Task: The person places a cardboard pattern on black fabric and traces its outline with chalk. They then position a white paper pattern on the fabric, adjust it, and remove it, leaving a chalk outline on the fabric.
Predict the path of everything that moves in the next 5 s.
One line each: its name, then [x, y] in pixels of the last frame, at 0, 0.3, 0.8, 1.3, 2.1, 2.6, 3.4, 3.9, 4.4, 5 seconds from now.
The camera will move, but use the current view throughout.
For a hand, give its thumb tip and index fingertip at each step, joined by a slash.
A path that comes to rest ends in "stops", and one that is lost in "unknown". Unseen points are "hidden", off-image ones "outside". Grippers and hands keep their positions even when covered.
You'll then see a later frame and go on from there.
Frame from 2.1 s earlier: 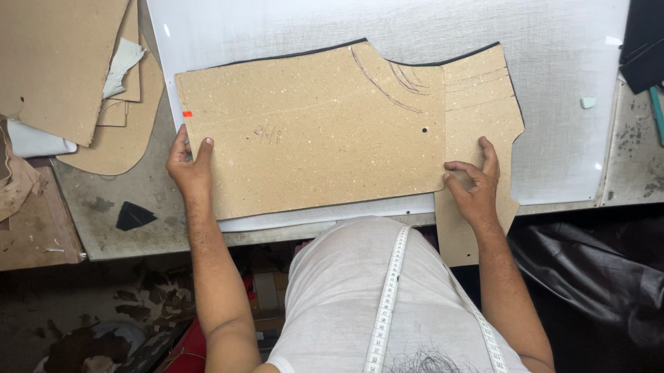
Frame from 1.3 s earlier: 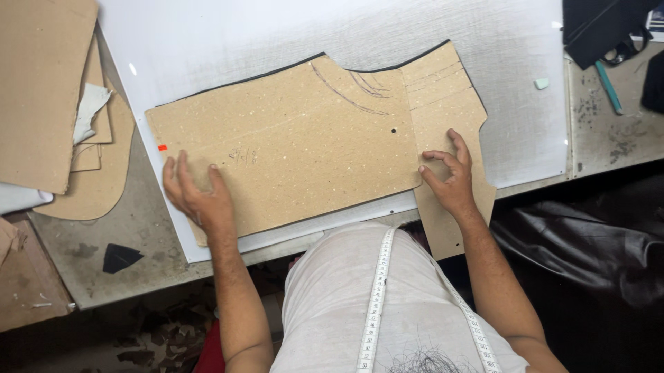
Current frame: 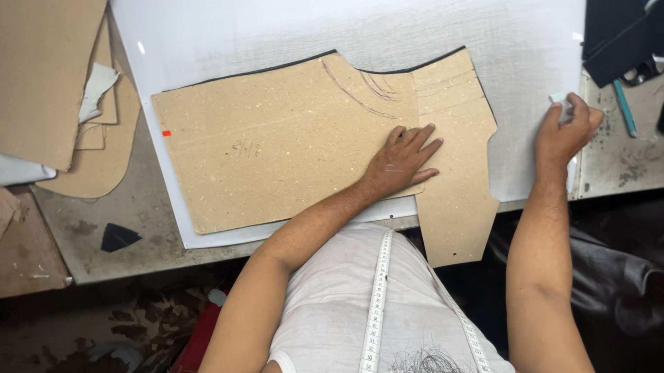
pale green tailor's chalk: [557, 97] [555, 98] [520, 76] [484, 72] [476, 87] [498, 84] [301, 60] [279, 53] [276, 49] [376, 58]
left hand: [436, 173]/[438, 140] [431, 177]/[432, 145] [360, 139]/[354, 110] [393, 151]/[398, 124] [447, 97]/[465, 72] [444, 103]/[462, 78] [342, 116]/[323, 84] [343, 117]/[322, 85] [341, 115]/[321, 82] [342, 112]/[334, 86]
right hand: [559, 112]/[571, 96] [551, 109]/[559, 96] [512, 79]/[519, 68] [482, 77]/[488, 65] [479, 91]/[481, 83] [499, 87]/[501, 79] [314, 67]/[309, 54] [289, 53]/[285, 46] [287, 49]/[283, 44] [386, 63]/[390, 45]

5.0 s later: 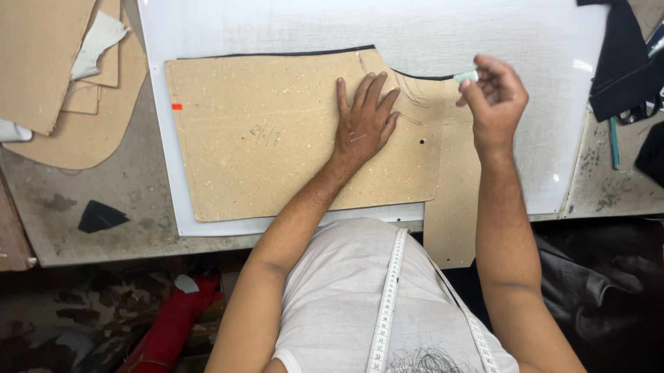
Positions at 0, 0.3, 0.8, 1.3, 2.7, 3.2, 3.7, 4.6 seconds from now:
large cardboard pattern with red tag: [303, 135] [303, 135] [320, 151] [337, 157] [361, 161] [354, 150] [344, 133] [328, 133]
narrow cardboard pattern: [456, 176] [456, 176] [456, 176] [456, 176] [456, 176] [456, 176] [498, 177] [331, 139]
pale green tailor's chalk: [467, 77] [483, 137] [479, 141] [449, 136] [523, 148] [507, 242] hidden hidden
left hand: [398, 120]/[395, 92] [438, 121]/[465, 115] [446, 111]/[453, 109] [439, 120]/[456, 118] [435, 114]/[461, 117] [369, 150]/[372, 122] [270, 165]/[219, 139] [216, 129]/[208, 128]
right hand: [467, 82]/[474, 64] [483, 140]/[488, 131] [481, 144]/[486, 133] [451, 138]/[455, 134] [524, 153]/[529, 142] [510, 242]/[504, 241] [530, 254]/[533, 253] [424, 165]/[421, 156]

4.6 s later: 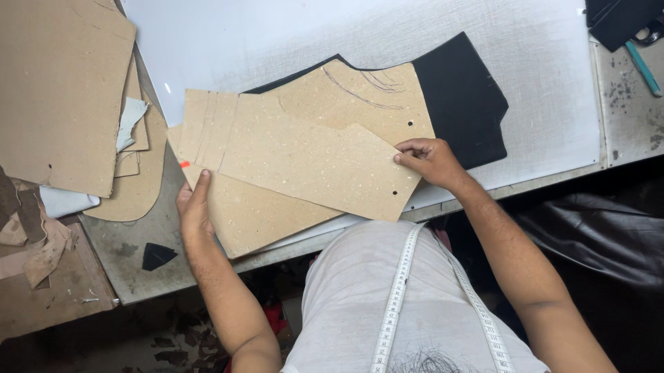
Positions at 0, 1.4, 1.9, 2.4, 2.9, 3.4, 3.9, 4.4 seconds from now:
large cardboard pattern with red tag: [306, 150] [180, 148] [173, 152] [186, 150] [186, 148] [179, 145] [182, 144] [180, 160]
narrow cardboard pattern: [301, 155] [177, 185] [171, 189] [180, 189] [186, 182] [179, 180] [179, 179] [172, 194]
pale green tailor's chalk: hidden [405, 113] [430, 108] [488, 87] [345, 71] [346, 74] [397, 107] [470, 104]
left hand: [203, 170]/[205, 170] [113, 239]/[118, 238] [110, 245]/[114, 244] [116, 239]/[122, 242] [122, 234]/[129, 235] [116, 231]/[120, 239] [115, 229]/[119, 237] [106, 248]/[117, 242]
right hand: [396, 159]/[395, 151] [412, 113]/[410, 112] [437, 106]/[434, 106] [492, 88]/[493, 81] [349, 71]/[349, 63] [348, 71]/[350, 66] [398, 104]/[399, 99] [474, 104]/[475, 93]

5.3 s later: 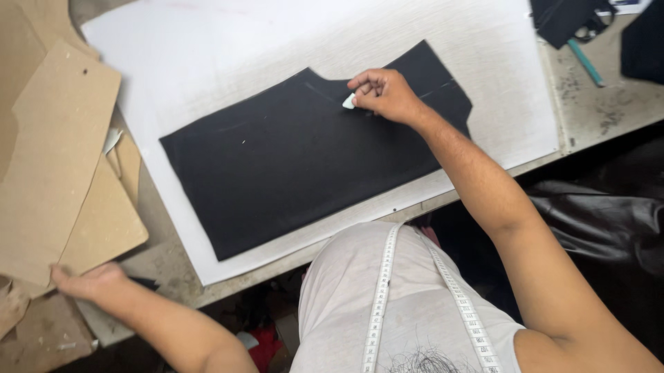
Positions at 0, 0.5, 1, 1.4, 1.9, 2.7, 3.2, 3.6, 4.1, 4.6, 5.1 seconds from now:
large cardboard pattern with red tag: [78, 202] [108, 211] stops
narrow cardboard pattern: [50, 161] [52, 210] stops
pale green tailor's chalk: [350, 102] [491, 84] [479, 78] stops
curved white pattern piece: hidden hidden outside outside outside [384, 157] [368, 161] [377, 155] [387, 171] [351, 134] [342, 123]
left hand: [50, 263]/[48, 237] [200, 178]/[164, 168] [455, 14]/outside outside outside [386, 151]/[386, 145] [357, 181]/[353, 163] [366, 190]/[374, 153] [357, 195]/[353, 186] [306, 133]/[303, 114] [320, 132]/[301, 112]
right hand: [360, 100]/[357, 90] [495, 85]/[503, 73] [531, 84]/[531, 79] [547, 86]/[551, 80] [540, 89]/[543, 81] [396, 148]/[393, 102] [401, 141]/[406, 113] [378, 191]/[377, 150] [421, 168]/[409, 151] [410, 116]/[409, 112] [413, 100]/[413, 82]

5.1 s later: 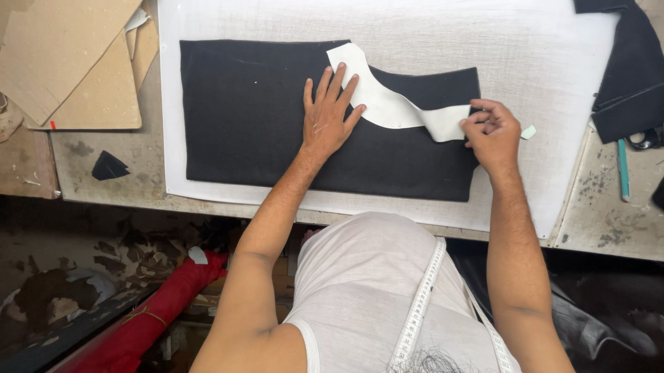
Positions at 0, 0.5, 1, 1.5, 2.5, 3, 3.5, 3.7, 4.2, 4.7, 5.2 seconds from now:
right hand: [465, 121]/[473, 104] [470, 118]/[488, 96] [490, 101]/[493, 92] [452, 144]/[464, 122] [425, 156]/[442, 127] stops

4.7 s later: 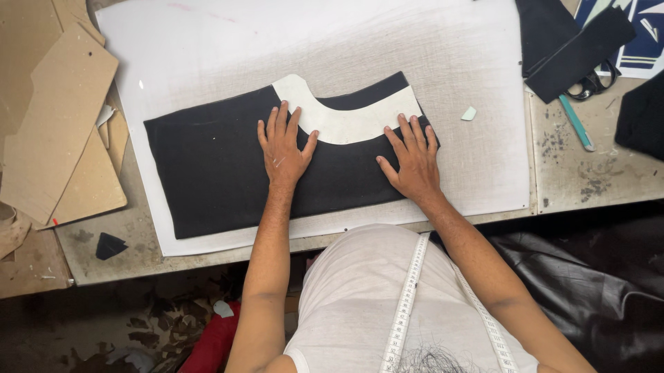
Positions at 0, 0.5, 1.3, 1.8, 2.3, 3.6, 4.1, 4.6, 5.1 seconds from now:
curved white pattern piece: [342, 125] [342, 125] [336, 130] [339, 133] [339, 132] [549, 37] [589, 56] stops
left hand: [315, 134]/[297, 111] [308, 139]/[297, 110] [303, 141]/[296, 120] [309, 144]/[295, 121] [306, 142]/[292, 118] outside outside [414, 2]/outside outside
right hand: [379, 160]/[387, 130] [381, 160]/[389, 129] [378, 163]/[382, 133] [396, 152]/[401, 124] [416, 141]/[421, 108] [549, 52]/[571, 29] [484, 122]/[485, 110] [466, 132]/[463, 123] [450, 141]/[444, 131]

